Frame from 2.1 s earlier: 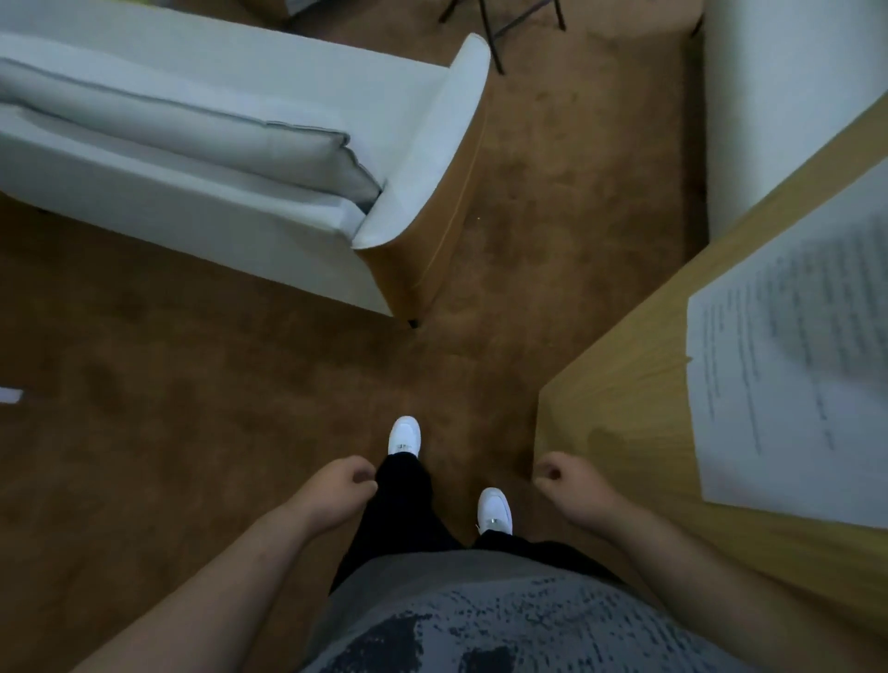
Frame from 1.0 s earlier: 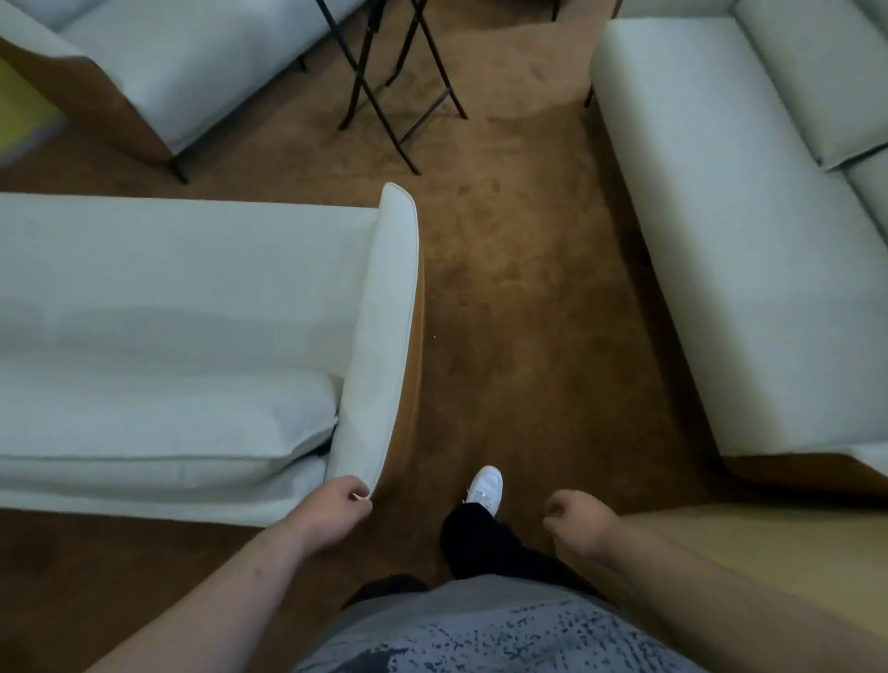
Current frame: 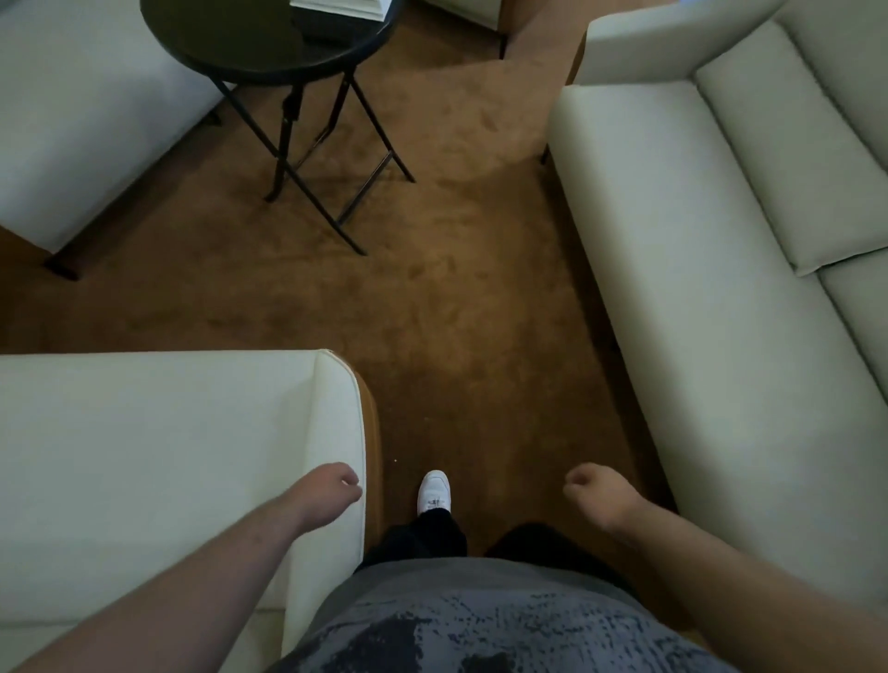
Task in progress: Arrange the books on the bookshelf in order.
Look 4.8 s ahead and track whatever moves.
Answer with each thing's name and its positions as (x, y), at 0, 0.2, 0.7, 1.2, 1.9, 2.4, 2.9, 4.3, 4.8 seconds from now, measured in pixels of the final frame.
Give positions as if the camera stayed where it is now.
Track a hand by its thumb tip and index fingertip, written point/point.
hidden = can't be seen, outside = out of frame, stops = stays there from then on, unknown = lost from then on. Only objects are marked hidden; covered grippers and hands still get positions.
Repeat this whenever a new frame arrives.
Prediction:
stack of books: (341, 7) (341, 7) (341, 7) (341, 7) (341, 7) (341, 7) (341, 7) (389, 4) outside
left hand: (357, 484)/(357, 482) (352, 414)/(354, 414) (358, 316)/(362, 321) (372, 204)/(375, 210) (340, 72)/(343, 73) (379, 2)/(384, 11) outside outside outside
right hand: (568, 489)/(566, 478) (535, 413)/(533, 407) (561, 298)/(557, 302) (521, 180)/(521, 187) (468, 64)/(467, 75) outside/(484, 8) outside outside outside

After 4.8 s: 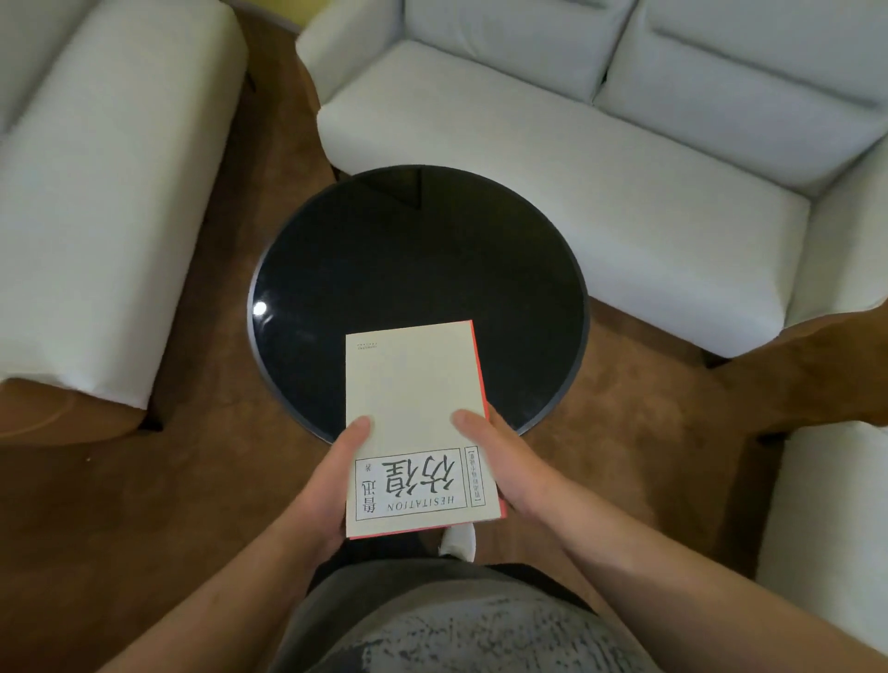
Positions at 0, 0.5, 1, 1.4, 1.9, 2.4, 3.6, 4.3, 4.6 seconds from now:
stack of books: (419, 429) (206, 476) outside outside outside outside outside outside outside
cream book titled Hesitation: (418, 429) (196, 481) outside outside outside outside outside outside outside
left hand: (366, 424)/(399, 441) (97, 516)/(194, 474) outside outside outside outside outside outside outside
right hand: (447, 416)/(447, 404) (234, 453)/(242, 394) outside outside outside outside outside outside outside

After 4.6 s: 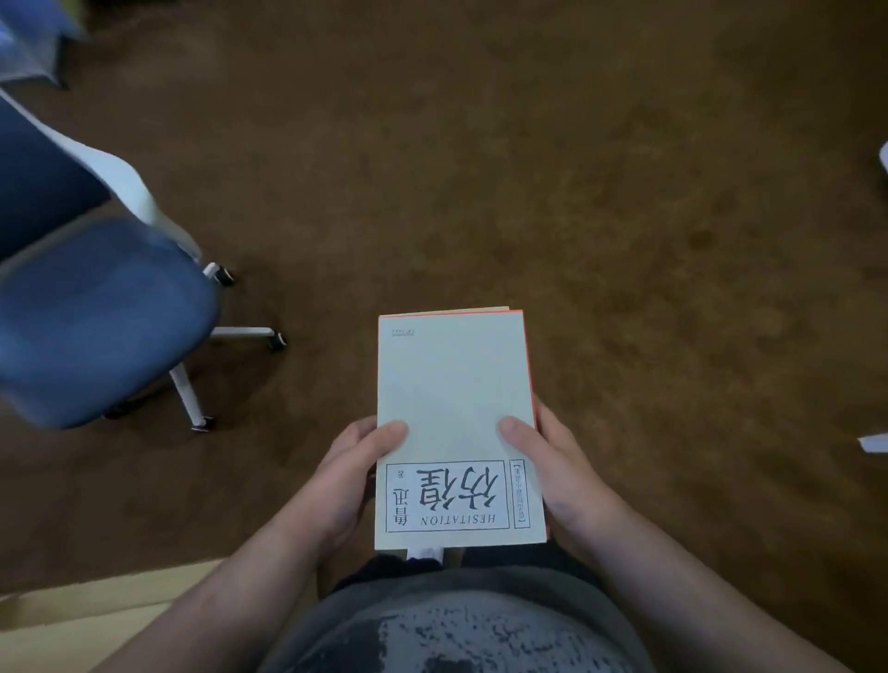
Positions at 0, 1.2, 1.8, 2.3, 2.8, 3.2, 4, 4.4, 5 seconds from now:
stack of books: (457, 427) (124, 257) outside outside outside outside outside outside outside
cream book titled Hesitation: (455, 427) (123, 258) outside outside outside outside outside outside outside
left hand: (403, 420)/(399, 424) (55, 271)/(129, 308) outside outside outside outside outside outside outside
right hand: (498, 426)/(495, 391) (117, 215)/(133, 229) outside outside outside outside outside outside outside

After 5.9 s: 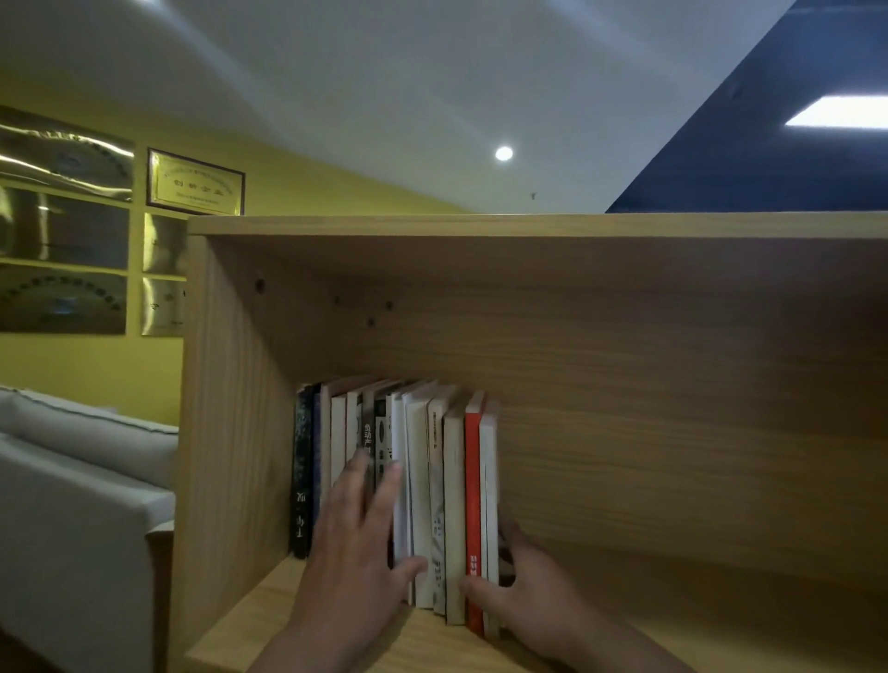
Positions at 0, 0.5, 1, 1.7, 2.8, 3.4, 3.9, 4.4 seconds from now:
cream book titled Hesitation: (490, 513) (488, 494) (538, 482) (556, 462) (512, 477) (487, 493) stops
dark brown patterned book: (455, 511) (454, 493) (454, 493) (454, 493) (454, 493) (454, 493) (449, 520) (414, 523)
pair of white books: (413, 500) (418, 437) stops
left hand: (436, 546)/(403, 450) (449, 603)/(437, 463) (438, 563)/(427, 463) (501, 489)/(491, 462) (517, 472)/(530, 438) (487, 437)/(477, 376) (466, 442)/(465, 388) (410, 502)/(404, 490)
right hand: (452, 573)/(472, 492) (450, 549)/(476, 475) (561, 547)/(542, 505) (560, 477)/(548, 462) (536, 520)/(538, 476) (468, 551)/(498, 470) (472, 550)/(501, 461) (473, 550)/(494, 472)

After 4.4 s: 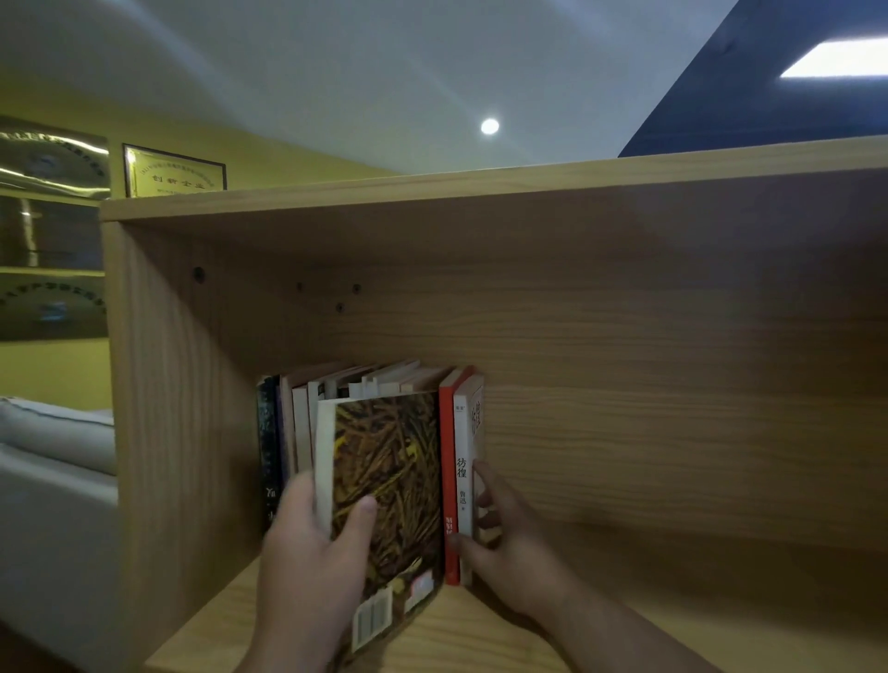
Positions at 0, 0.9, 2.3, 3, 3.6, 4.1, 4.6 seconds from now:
dark brown patterned book: (380, 513) (579, 479) (466, 477) (447, 479) stops
pair of white books: (369, 387) (369, 387) (386, 502) (379, 492) (375, 488) (288, 532) (435, 506)
left hand: (370, 492)/(361, 482) (427, 556)/(425, 507) (399, 402)/(387, 373) (395, 436)/(383, 402) (404, 492)/(373, 457) (284, 555)/(248, 524) (382, 500)/(389, 481)
right hand: (446, 536)/(468, 454) (592, 501)/(600, 468) (452, 516)/(476, 456) (446, 516)/(472, 456) (444, 522)/(466, 459) (438, 522)/(456, 470) (487, 509)/(477, 492)

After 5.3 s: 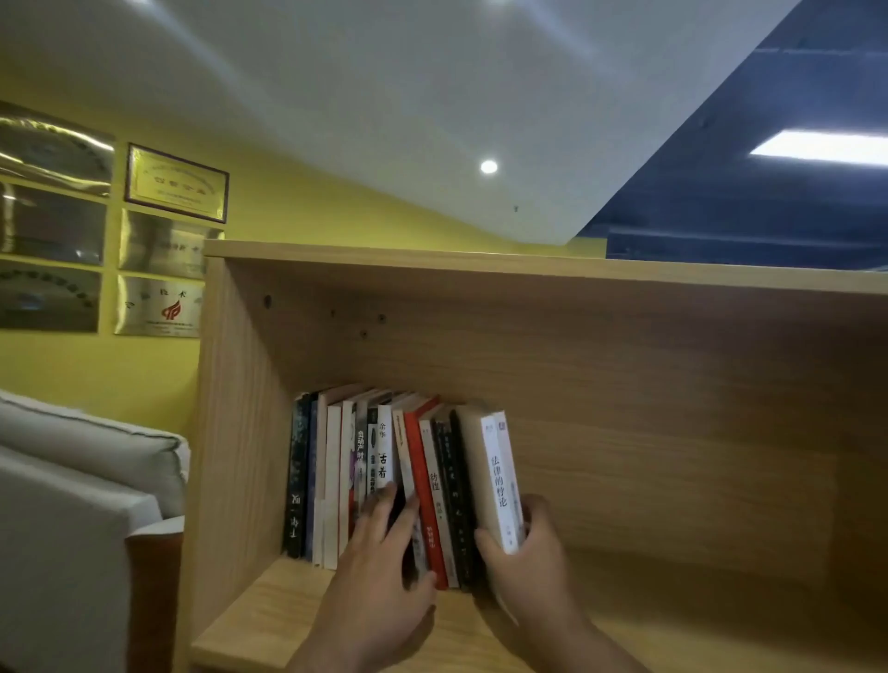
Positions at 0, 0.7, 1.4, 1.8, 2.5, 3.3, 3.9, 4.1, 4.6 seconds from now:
pair of white books: (495, 486) (476, 494) stops
bunch of books with red cartoon cover: (333, 479) (333, 479) (346, 463) (344, 464) (341, 480) (303, 509) (396, 534) (499, 567) (645, 592)
left hand: (445, 556)/(416, 470) (404, 528)/(386, 476) (365, 498)/(324, 470) (366, 496)/(327, 463) (360, 500)/(326, 473) (326, 519)/(277, 493) (359, 538)/(348, 495) (444, 573)/(427, 509) (475, 580)/(493, 565)
right hand: (474, 534)/(503, 505) (449, 552)/(488, 488) (452, 550)/(490, 488) (454, 548)/(490, 490) (457, 543)/(488, 490) (459, 547)/(475, 492) (504, 473)/(479, 483) (512, 484)/(494, 481) (620, 491)/(571, 507)

